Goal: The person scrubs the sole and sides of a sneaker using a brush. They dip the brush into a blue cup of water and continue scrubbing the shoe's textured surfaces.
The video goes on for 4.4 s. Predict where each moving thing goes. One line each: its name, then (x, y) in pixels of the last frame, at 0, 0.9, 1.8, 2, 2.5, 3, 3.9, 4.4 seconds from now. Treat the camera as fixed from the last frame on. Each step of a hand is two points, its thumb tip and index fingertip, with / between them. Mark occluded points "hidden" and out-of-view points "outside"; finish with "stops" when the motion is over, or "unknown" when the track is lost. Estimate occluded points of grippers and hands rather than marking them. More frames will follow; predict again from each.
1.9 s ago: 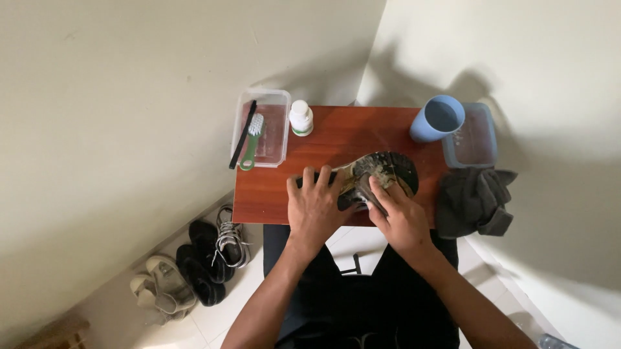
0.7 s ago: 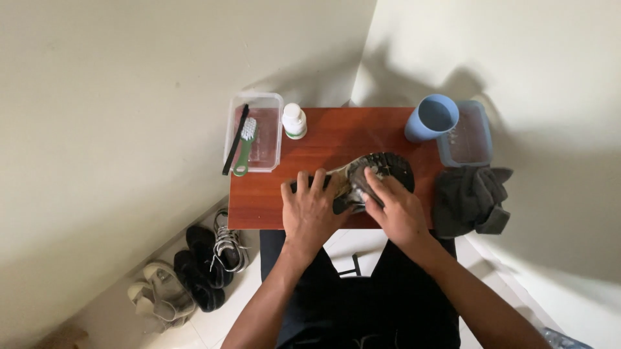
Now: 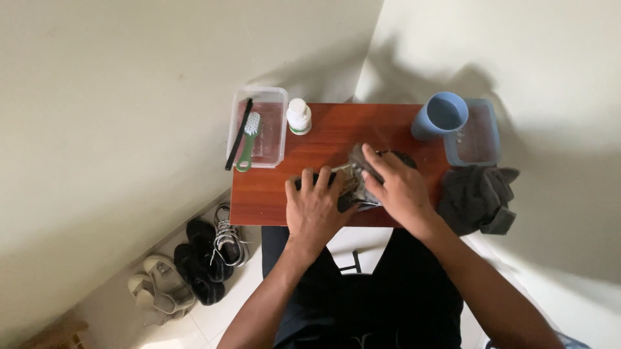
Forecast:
brown scrub brush: (365, 165) (389, 192) (364, 169) (360, 162) (369, 156) (384, 185) (368, 154) (385, 191)
right hand: (363, 177)/(361, 149) (386, 203)/(387, 175) (361, 177)/(362, 149) (358, 170)/(359, 144) (367, 163)/(372, 136) (382, 195)/(387, 167) (367, 163)/(368, 137) (377, 201)/(386, 172)

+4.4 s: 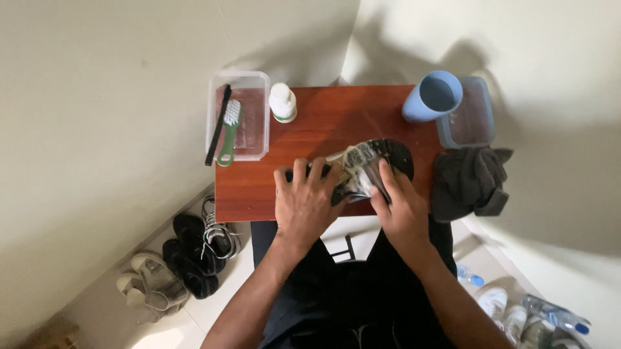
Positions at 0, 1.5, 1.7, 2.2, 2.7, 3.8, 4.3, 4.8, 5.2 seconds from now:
brown scrub brush: (377, 179) (372, 179) (371, 177) (366, 185) (374, 197) (374, 160) (366, 170) (361, 143) (386, 185)
right hand: (370, 190)/(378, 159) (364, 189)/(369, 158) (367, 189)/(372, 158) (361, 196)/(363, 166) (369, 208)/(376, 180) (371, 168)/(377, 139) (364, 184)/(365, 153) (358, 152)/(361, 122) (380, 194)/(386, 164)

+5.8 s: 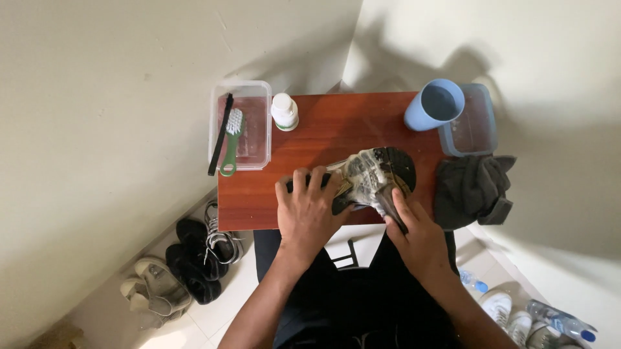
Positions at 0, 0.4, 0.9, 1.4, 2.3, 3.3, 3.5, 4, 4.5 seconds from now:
brown scrub brush: (390, 207) (377, 167) (383, 195) (382, 217) (352, 159) (381, 210) (360, 179) (386, 203) (374, 200)
right hand: (386, 218)/(393, 188) (373, 177)/(381, 147) (375, 204)/(384, 173) (383, 228)/(381, 214) (352, 167)/(356, 140) (378, 221)/(381, 190) (357, 187)/(359, 158) (382, 214)/(388, 185) (370, 210)/(374, 179)

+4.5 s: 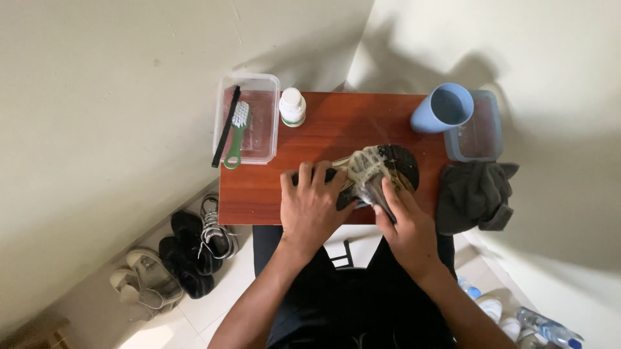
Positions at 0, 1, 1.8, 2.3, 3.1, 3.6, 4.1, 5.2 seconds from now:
brown scrub brush: (379, 198) (367, 175) (392, 183) (399, 196) (367, 201) (370, 196) (389, 167) (371, 187)
right hand: (374, 208)/(381, 177) (365, 188)/(366, 159) (390, 195)/(397, 166) (394, 205)/(406, 179) (368, 212)/(369, 183) (370, 207)/(372, 180) (390, 178)/(375, 159) (348, 198)/(364, 173)

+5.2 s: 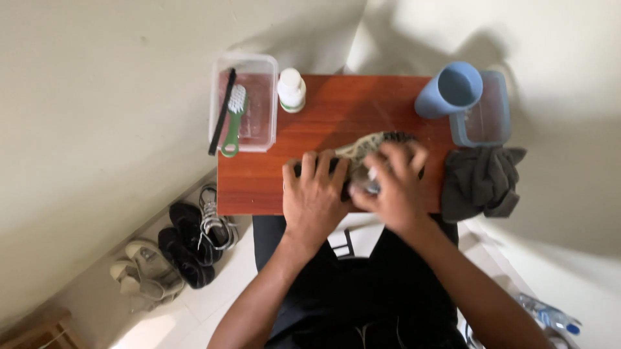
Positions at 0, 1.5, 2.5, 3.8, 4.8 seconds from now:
brown scrub brush: (375, 175) (400, 150) (384, 175) (406, 174) (392, 160)
right hand: (351, 188)/(367, 162) (378, 161)/(399, 139) (365, 190)/(382, 162) (383, 188)/(404, 162) (371, 172)/(388, 149)

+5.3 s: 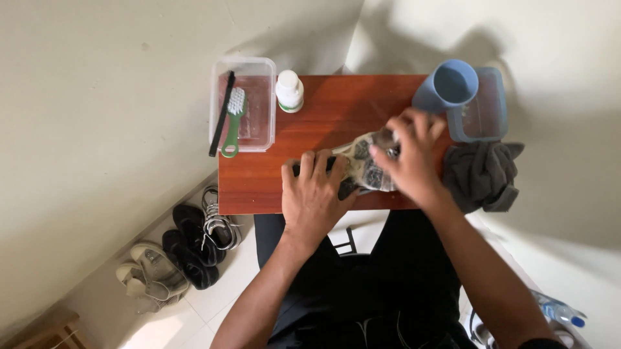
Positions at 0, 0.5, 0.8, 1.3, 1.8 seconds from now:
brown scrub brush: (391, 141) (372, 146) (378, 161) (379, 179) (419, 164)
right hand: (369, 149)/(389, 128) (348, 160)/(365, 135) (356, 174)/(372, 149) (362, 195)/(373, 166) (398, 180)/(419, 150)

